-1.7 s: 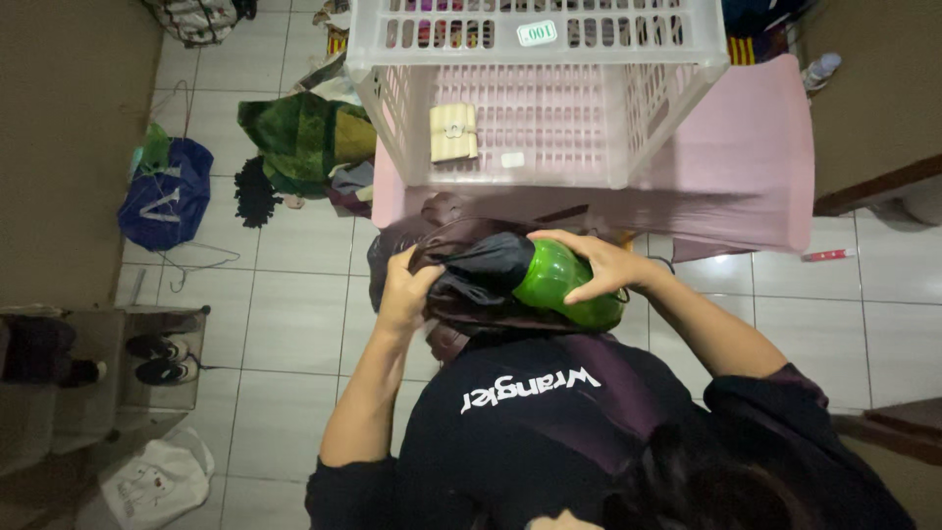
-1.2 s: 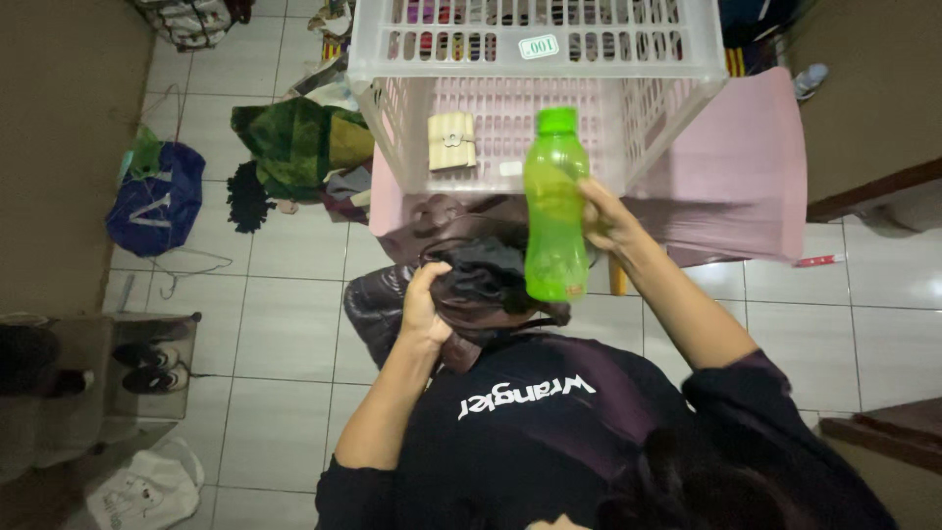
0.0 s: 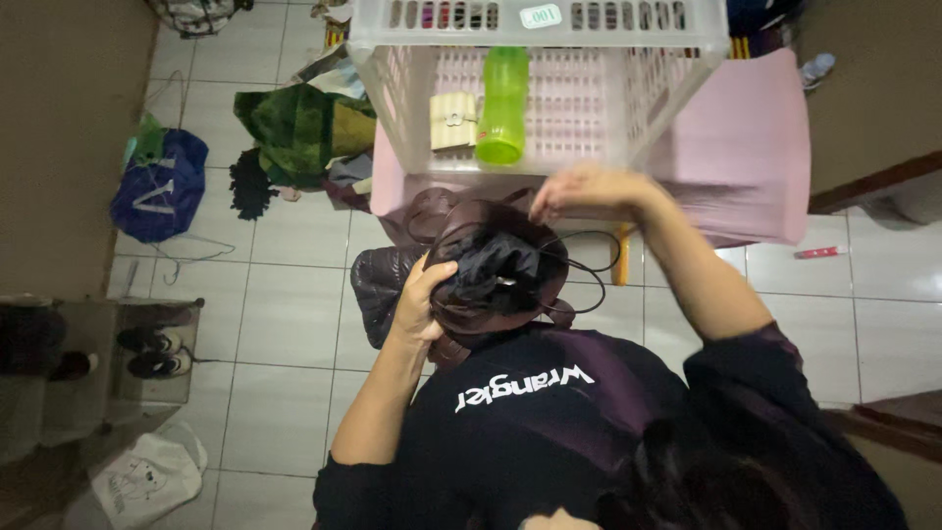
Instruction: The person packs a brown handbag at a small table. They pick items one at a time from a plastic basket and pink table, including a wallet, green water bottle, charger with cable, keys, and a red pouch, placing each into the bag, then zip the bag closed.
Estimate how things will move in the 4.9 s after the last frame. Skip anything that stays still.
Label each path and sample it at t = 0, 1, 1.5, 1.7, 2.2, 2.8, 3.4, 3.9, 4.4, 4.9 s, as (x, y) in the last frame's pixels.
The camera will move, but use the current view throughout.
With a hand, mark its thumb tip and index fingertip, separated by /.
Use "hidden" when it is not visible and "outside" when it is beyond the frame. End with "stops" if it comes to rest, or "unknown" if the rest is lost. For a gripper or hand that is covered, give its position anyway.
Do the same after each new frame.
brown handbag: (493, 271) (505, 281) (489, 273) (493, 274) (505, 280) (507, 269) (520, 286) (521, 291) (528, 289) (476, 265)
tan long wallet: hidden hidden (628, 246) (683, 142) (687, 91) (695, 16) stops
left hand: (453, 266)/(468, 242) (459, 271)/(474, 243) (437, 267)/(455, 256) (440, 268)/(455, 252) (452, 272)/(467, 253) (459, 263)/(475, 241) (483, 279)/(503, 256) (495, 287)/(513, 261) (496, 286)/(516, 261) (415, 253)/(431, 237)
right hand: (549, 200)/(537, 209) (518, 299)/(493, 282) (610, 151)/(598, 143) (679, 46)/(671, 34) unknown

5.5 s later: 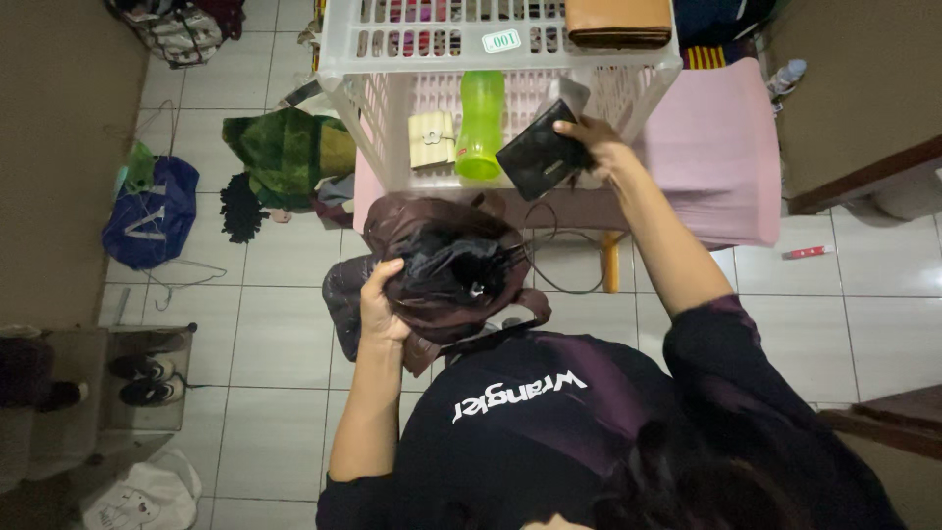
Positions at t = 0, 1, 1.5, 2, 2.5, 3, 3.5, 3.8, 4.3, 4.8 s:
brown handbag: (453, 269) (467, 281) (472, 291) (463, 297) (473, 283) (517, 291) (508, 286) (502, 287) (474, 276) (467, 279)
black wallet: (542, 152) (537, 141) (521, 90) (494, 8) (470, 18) stops
translucent plastic case: (568, 100) (550, 101) (540, 135) stops
white charger with black cable: hidden hidden hidden hidden hidden hidden hidden hidden (516, 266) (554, 91)
left hand: (396, 263)/(413, 248) (417, 273)/(431, 256) (423, 281)/(440, 268) (424, 287)/(439, 269) (436, 282)/(457, 259) (484, 295)/(507, 265) (466, 279)/(485, 255) (458, 280)/(478, 253) (424, 269)/(436, 252) (413, 275)/(427, 262)
right hand: (559, 125)/(559, 125) (544, 116)/(545, 100) unknown

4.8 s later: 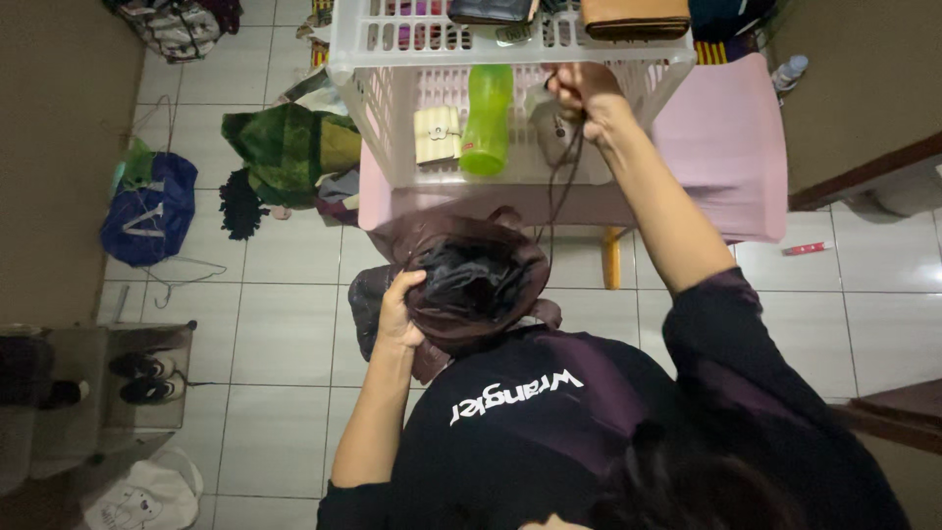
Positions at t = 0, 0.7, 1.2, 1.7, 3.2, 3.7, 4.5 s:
brown handbag: (474, 280) (443, 293) (460, 294) (465, 290) (487, 275) (541, 306) (541, 306)
white charger with black cable: (562, 91) (533, 73) (537, 77) (525, 79) (528, 86) stops
red zip pouch: hidden hidden hidden hidden (533, 272) (543, 196) (513, 253)
left hand: (419, 275)/(433, 262) (387, 299)/(403, 280) (404, 296)/(419, 276) (409, 292)/(424, 272) (435, 263)/(450, 242) (448, 260)/(424, 227) (489, 253)/(500, 242)
right hand: (574, 57)/(563, 79) (530, 42)/(528, 35) (537, 76)/(532, 65) (527, 111)/(534, 99) (534, 266)/(521, 262) (554, 192)/(538, 167) (539, 233)/(527, 224)

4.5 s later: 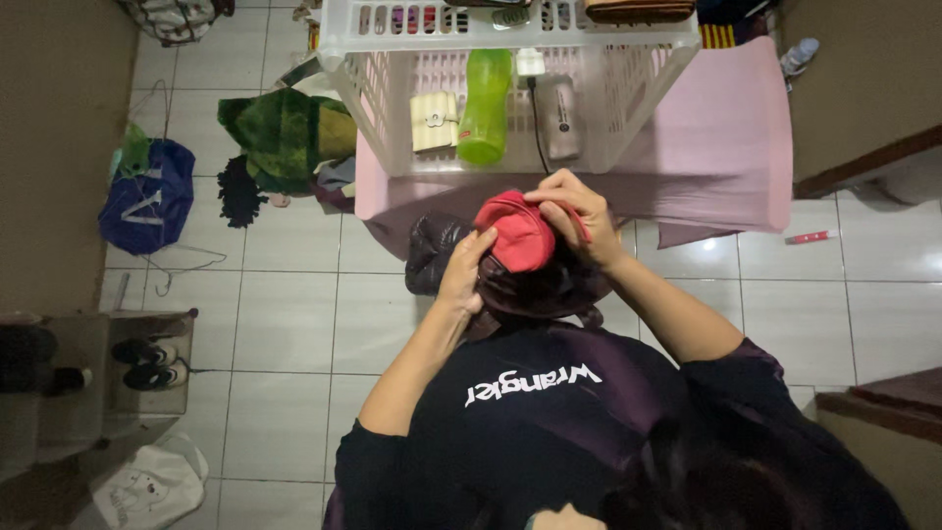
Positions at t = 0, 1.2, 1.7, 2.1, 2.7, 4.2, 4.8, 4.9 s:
red zip pouch: (517, 231) (520, 230) (553, 216) (572, 225) (637, 210) (639, 198) stops
small dark keys: hidden hidden hidden hidden (658, 185) (699, 95) stops
silver key: hidden hidden hidden hidden hidden hidden (696, 132) (713, 103)
left hand: (492, 231)/(504, 220) (513, 239)/(507, 197) (536, 231)/(512, 187) (573, 238)/(548, 200) (625, 202)/(633, 195) (624, 207)/(610, 165) stops
right hand: (543, 210)/(530, 200) (545, 229)/(549, 221) (554, 235)/(553, 214) (573, 248)/(572, 238) (662, 177)/(661, 163) (636, 203)/(643, 187) (693, 132)/(690, 134) (707, 107)/(706, 110)

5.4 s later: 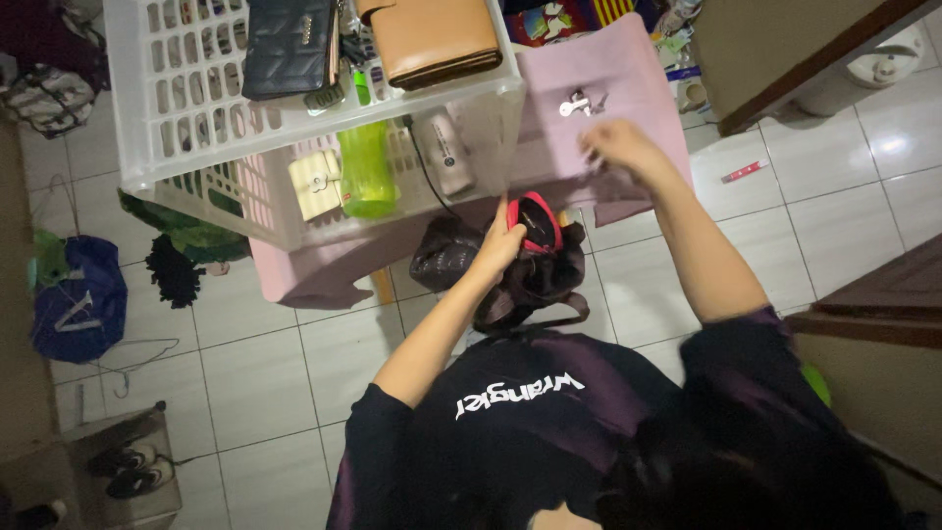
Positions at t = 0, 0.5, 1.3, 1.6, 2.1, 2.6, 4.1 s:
brown handbag: (536, 283) (536, 283) (536, 283) (536, 283) (467, 307) (427, 309) (445, 314)
translucent plastic case: (446, 152) (446, 152) (446, 152) (446, 152) (446, 152) (446, 152) (459, 314)
red zip pouch: (536, 222) (505, 246) (404, 283) (440, 305) (541, 193) (524, 161) (528, 165)
left hand: (521, 226)/(503, 191) (497, 257)/(504, 244) (430, 276)/(439, 271) (458, 301)/(465, 296) (436, 310)/(418, 291) (351, 323)/(365, 308) (385, 332)/(400, 311)
right hand: (581, 141)/(581, 153) (525, 230)/(515, 228) (462, 302)/(473, 294) (471, 256)/(464, 247) (554, 178)/(553, 145) (522, 176)/(536, 163) (430, 292)/(425, 294)

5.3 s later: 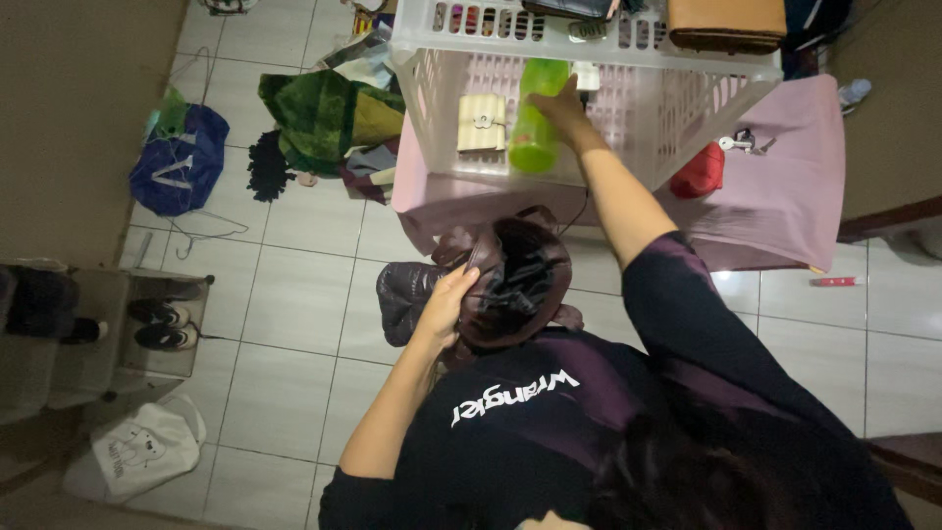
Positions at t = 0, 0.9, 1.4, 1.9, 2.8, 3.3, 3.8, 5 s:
brown handbag: (512, 284) (552, 296) (539, 298) (538, 292) (544, 301) (552, 304) stops
green water bottle: (539, 116) (541, 228) (544, 312) stops
white charger with black cable: (586, 77) (586, 77) (586, 77) (589, 117) (709, 191) (570, 270) (539, 247) (557, 266)
left hand: (477, 271)/(493, 259) (539, 291)/(550, 278) (504, 272)/(518, 263) (498, 268)/(513, 259) (507, 256)/(519, 251) (518, 254)/(531, 242) (536, 245)/(539, 244) (531, 249)/(541, 229)
right hand: (525, 95)/(568, 73) (518, 262)/(512, 274) (572, 185)/(579, 183) (605, 149)/(614, 138) outside/(911, 112) (588, 199)/(581, 213) (545, 248)/(545, 235) (582, 271)/(572, 246)

